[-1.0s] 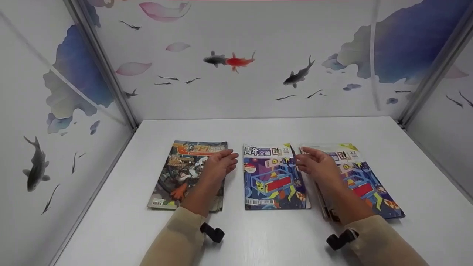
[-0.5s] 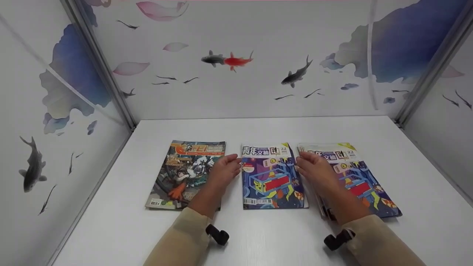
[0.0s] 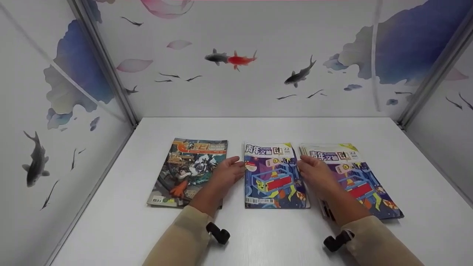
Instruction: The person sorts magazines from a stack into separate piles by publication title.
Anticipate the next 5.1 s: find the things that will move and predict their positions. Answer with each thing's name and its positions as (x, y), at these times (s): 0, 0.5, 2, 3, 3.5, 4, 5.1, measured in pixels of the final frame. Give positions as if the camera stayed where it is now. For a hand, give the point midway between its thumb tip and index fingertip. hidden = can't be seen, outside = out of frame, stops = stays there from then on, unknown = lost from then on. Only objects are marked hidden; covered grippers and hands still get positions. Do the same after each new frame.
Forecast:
blue-purple illustrated magazine: (275, 175) (275, 177) (272, 171) (313, 171) (348, 176) (352, 181) (349, 182)
left hand: (246, 162) (251, 169) (248, 162) (284, 161) (317, 171) (323, 177) (319, 177)
right hand: (302, 159) (300, 159) (302, 157) (339, 156) (370, 161) unknown

